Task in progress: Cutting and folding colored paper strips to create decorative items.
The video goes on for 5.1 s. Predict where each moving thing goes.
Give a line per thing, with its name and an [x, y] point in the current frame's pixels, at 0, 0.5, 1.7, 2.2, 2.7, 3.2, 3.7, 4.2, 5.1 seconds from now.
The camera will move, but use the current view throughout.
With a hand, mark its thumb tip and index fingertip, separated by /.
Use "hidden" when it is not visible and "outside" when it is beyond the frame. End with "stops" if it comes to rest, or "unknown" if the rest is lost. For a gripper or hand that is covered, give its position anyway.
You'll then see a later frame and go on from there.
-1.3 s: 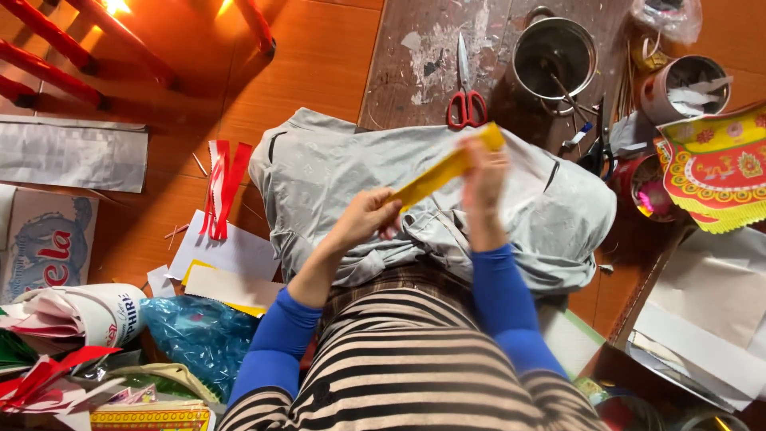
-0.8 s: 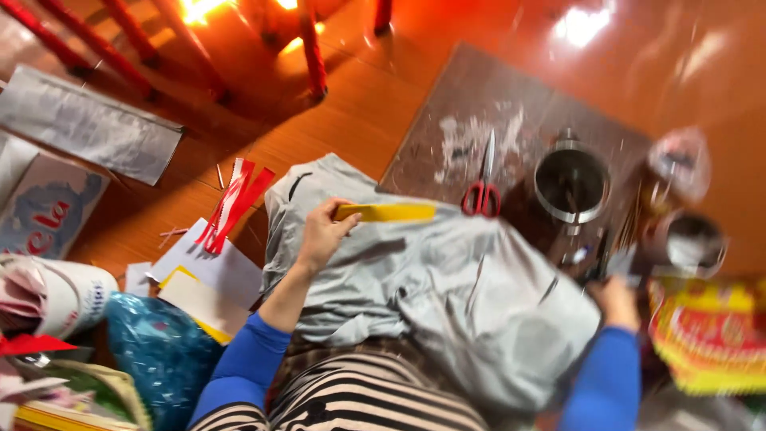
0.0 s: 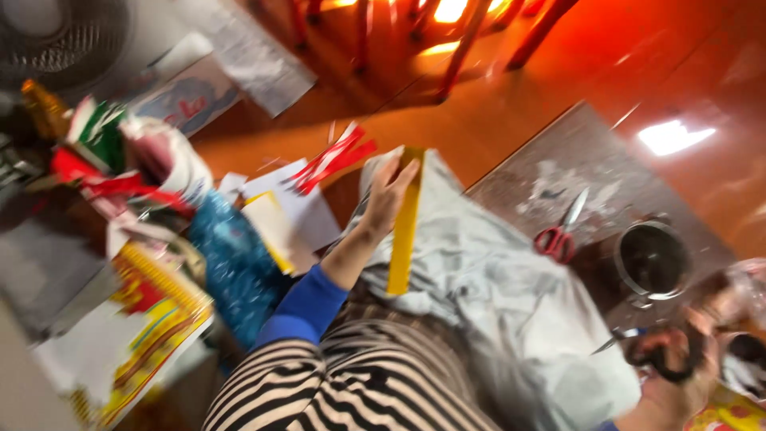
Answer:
yellow paper strip: [406, 223] [401, 234] [414, 231] [420, 215] [425, 220] [425, 223] [424, 207] [434, 202] [435, 196]
black scissors: [652, 348] [419, 266] [421, 260] [417, 264] [426, 263] [427, 263] [419, 269] [428, 257] [424, 265]
left hand: [411, 165]/[418, 161] [415, 186]/[414, 196] [421, 194]/[417, 205] [418, 193]/[417, 204] [421, 205]/[419, 217] [426, 205]/[422, 217] [419, 197]/[416, 210] [423, 206]/[420, 218] [425, 202]/[423, 217]
right hand: [669, 339]/[676, 329] [393, 296]/[410, 249] [396, 278]/[418, 247] [391, 282]/[421, 242] [405, 272]/[418, 246] [407, 276]/[425, 248] [397, 290]/[427, 247] [405, 274]/[423, 248] [400, 282]/[423, 248]

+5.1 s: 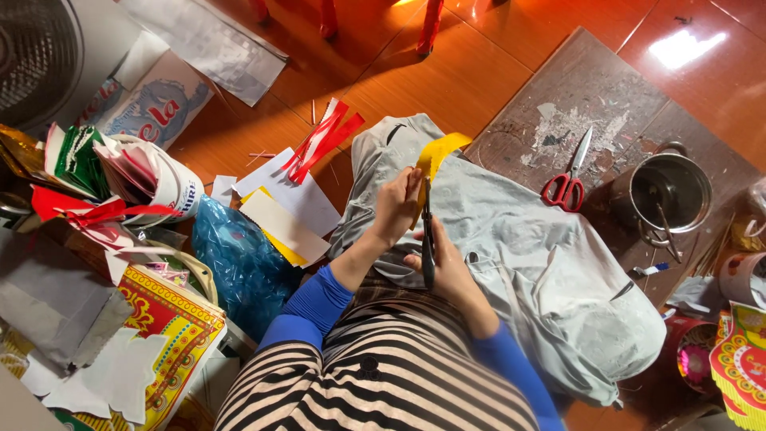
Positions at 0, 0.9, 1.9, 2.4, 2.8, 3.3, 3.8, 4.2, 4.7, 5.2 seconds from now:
yellow paper strip: [430, 162] [423, 166] [418, 174] [418, 181] [423, 181] [418, 172] [346, 127] [327, 182] [316, 197] [316, 197]
black scissors: [427, 237] [429, 228] [432, 233] [436, 243] [438, 244] [430, 252] [453, 275] [644, 373] hidden hidden
light grey cloth: [509, 245] [509, 245] [509, 245] [509, 245] [509, 245] [509, 245] [509, 245] [509, 245] [509, 245] [473, 248]
left hand: [419, 170]/[421, 186] [416, 173]/[415, 186] [404, 145]/[411, 148] unknown
right hand: [407, 257]/[426, 218] [409, 253]/[427, 219] [414, 252]/[428, 223] [419, 262]/[434, 233] [421, 264]/[433, 232] [424, 260]/[429, 230] [436, 290]/[444, 242] [615, 364]/[666, 348] unknown

